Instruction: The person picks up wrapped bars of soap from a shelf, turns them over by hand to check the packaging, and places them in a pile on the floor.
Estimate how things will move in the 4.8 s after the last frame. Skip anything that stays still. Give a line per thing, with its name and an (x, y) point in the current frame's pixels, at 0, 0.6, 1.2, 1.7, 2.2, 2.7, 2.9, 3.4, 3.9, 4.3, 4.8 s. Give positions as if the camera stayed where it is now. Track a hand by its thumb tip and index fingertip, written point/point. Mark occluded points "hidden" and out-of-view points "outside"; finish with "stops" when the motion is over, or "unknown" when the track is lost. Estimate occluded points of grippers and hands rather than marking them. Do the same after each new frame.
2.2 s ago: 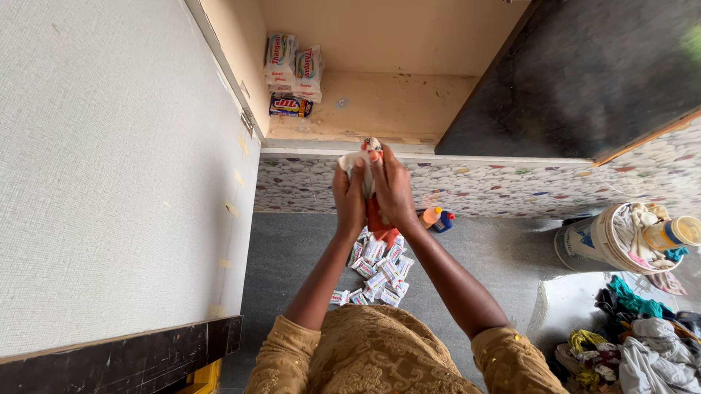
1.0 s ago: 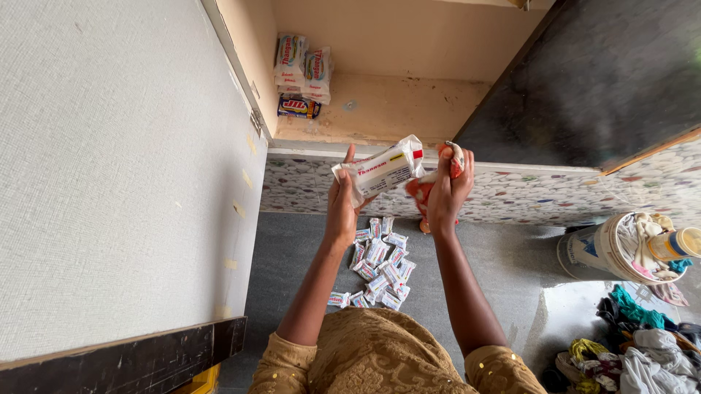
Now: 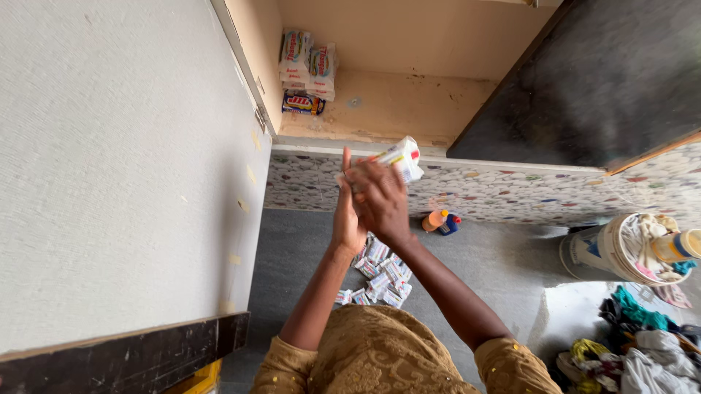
white Thangam soap packet: (389, 167) (373, 178) (389, 202) (392, 178) (381, 187) (379, 186) (377, 165) (372, 173) (362, 164) (406, 163) (373, 164)
orange patterned cloth: (389, 195) (409, 183) (424, 177) (410, 212) (416, 197) (423, 197) (417, 196) (410, 206) (383, 203) (419, 202) (395, 217)
left hand: (338, 179)/(345, 151) (335, 175)/(352, 171) (372, 182)/(394, 197) (391, 206)/(381, 179) (378, 212)/(377, 182) (375, 204)/(374, 186) (351, 175)/(356, 172) (332, 164)/(333, 175) (323, 164)/(335, 182) (292, 152)/(304, 165) (343, 151)/(353, 153)
right hand: (354, 195)/(353, 173) (408, 152)/(408, 155) (441, 177)/(438, 168) (399, 172)/(400, 169) (410, 143)/(410, 140) (395, 161)/(411, 172) (416, 154)/(412, 167) (406, 158)/(397, 169) (408, 153)/(396, 160) (436, 157)/(423, 165) (414, 172)/(402, 178)

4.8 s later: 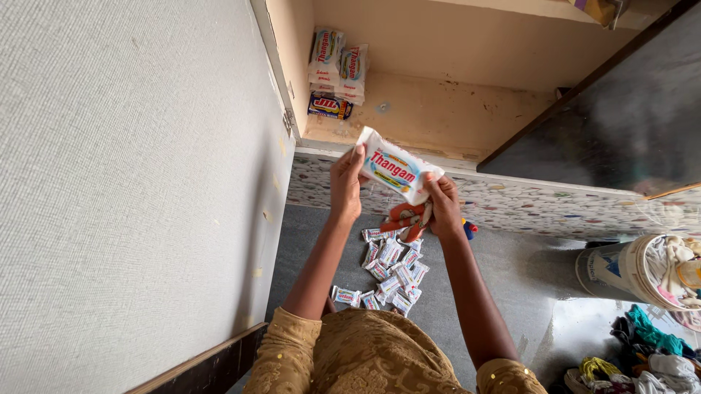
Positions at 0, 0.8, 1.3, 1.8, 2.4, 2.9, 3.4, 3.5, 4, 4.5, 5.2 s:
white Thangam soap packet: (394, 166) (370, 155) (374, 110) (358, 62) (357, 61) (355, 67) stops
orange patterned cloth: (409, 219) (387, 222) (375, 189) (361, 145) (366, 144) (376, 151) (407, 211) (417, 219) (469, 252) (452, 263) (423, 277)
left hand: (362, 149)/(372, 151) (356, 129)/(355, 128) (347, 100)/(338, 75) (351, 116)/(343, 92) (349, 123)/(339, 100) (353, 131)/(345, 107) (357, 161)/(358, 138) (357, 168)/(361, 145) (390, 192)/(387, 170) (393, 220)/(391, 200) (369, 240)/(370, 225)
right hand: (433, 175)/(420, 179) (383, 179)/(381, 182) (379, 131)/(375, 137) (359, 70)/(355, 79) (362, 72)/(371, 63) (378, 125)/(393, 113) (421, 179)/(414, 178) (434, 188)/(427, 186) (464, 237)/(456, 227) (448, 259)/(445, 246) (422, 279)/(414, 271)

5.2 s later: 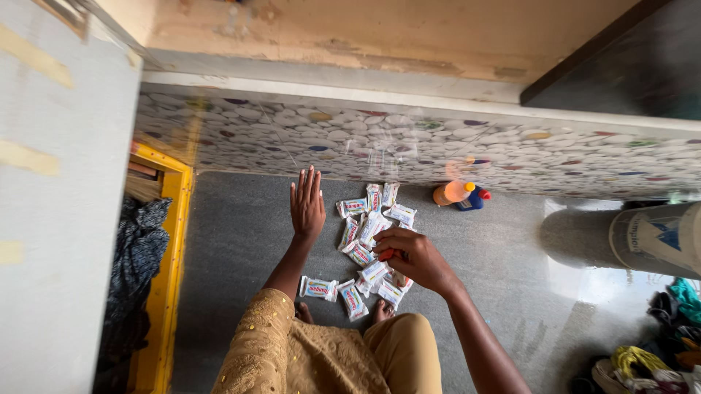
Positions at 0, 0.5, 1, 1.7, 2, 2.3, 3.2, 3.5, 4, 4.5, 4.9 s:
orange patterned cloth: (391, 258) (380, 239) (377, 238) (374, 239) (374, 239) (383, 242) (434, 277) (496, 303) (299, 319) (424, 252) (510, 276)
white Thangam soap packet: (352, 207) (352, 207) (352, 207) (350, 218) (357, 214) (357, 220) (434, 249) (377, 224) (388, 225) (352, 343) (237, 262)
left hand: (319, 192)/(317, 171) (335, 199)/(334, 182) (342, 206)/(343, 190) (353, 223)/(339, 222) (351, 222)/(350, 227) (350, 218)/(359, 222) (360, 248)/(427, 233) (266, 200)/(362, 182) (256, 248)/(345, 152) (216, 281)/(351, 208) (41, 241)/(188, 113)
right hand: (389, 261)/(376, 249) (380, 243)/(371, 235) (378, 243)/(370, 233) (377, 245)/(366, 234) (376, 247)/(363, 233) (379, 248)/(378, 231) (426, 288)/(449, 273) (608, 255)/(614, 223) (279, 330)/(255, 240) (459, 102)/(434, 129) outside/(588, 69)

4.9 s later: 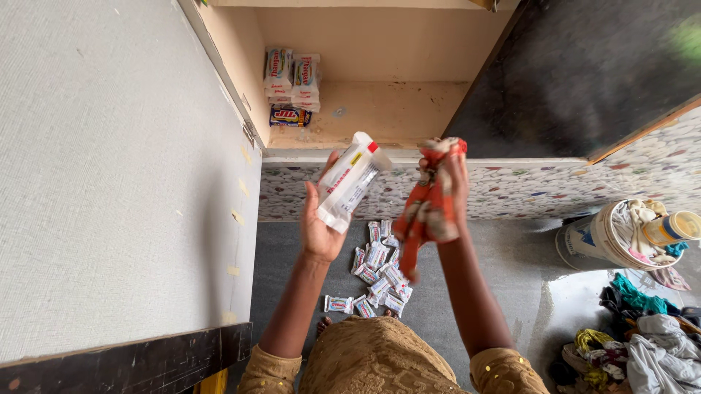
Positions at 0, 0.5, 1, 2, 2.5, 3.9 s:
orange patterned cloth: (427, 205) (379, 228) (390, 226) (414, 225) (403, 248) (390, 247)
white Thangam soap packet: (349, 182) (369, 192) (371, 205) (385, 221) (385, 226) (387, 198)
left hand: (306, 181)/(334, 155) (331, 187)/(362, 162) (334, 195)/(369, 176) (387, 223)/(393, 214) (387, 207)/(387, 207) (355, 190)/(388, 177)
right hand: (456, 145)/(430, 141) (369, 188)/(366, 165) (390, 180)/(388, 160) (401, 185)/(396, 166) (379, 200)/(373, 191) (381, 182)/(383, 154)

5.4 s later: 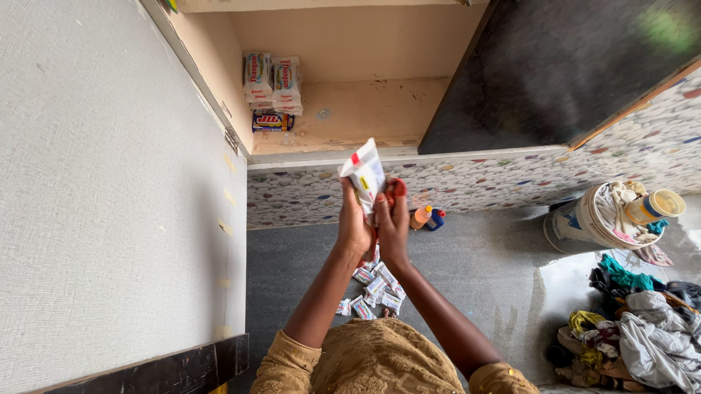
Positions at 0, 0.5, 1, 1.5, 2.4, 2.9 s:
orange patterned cloth: (392, 197) (416, 194) (373, 193) (395, 224) (382, 211) (346, 206)
white Thangam soap packet: (365, 178) (380, 198) (394, 171) (389, 177) (389, 178) (381, 185)
left hand: (338, 179)/(376, 171) (372, 188)/(380, 185) (350, 182)/(378, 174) (338, 184)/(362, 163) (337, 190)/(369, 181) (332, 198)/(360, 185)
right hand: (381, 195)/(382, 181) (397, 175)/(402, 173) (372, 191)/(373, 164) (363, 195)/(364, 172) (354, 200)/(357, 178) (347, 212)/(342, 190)

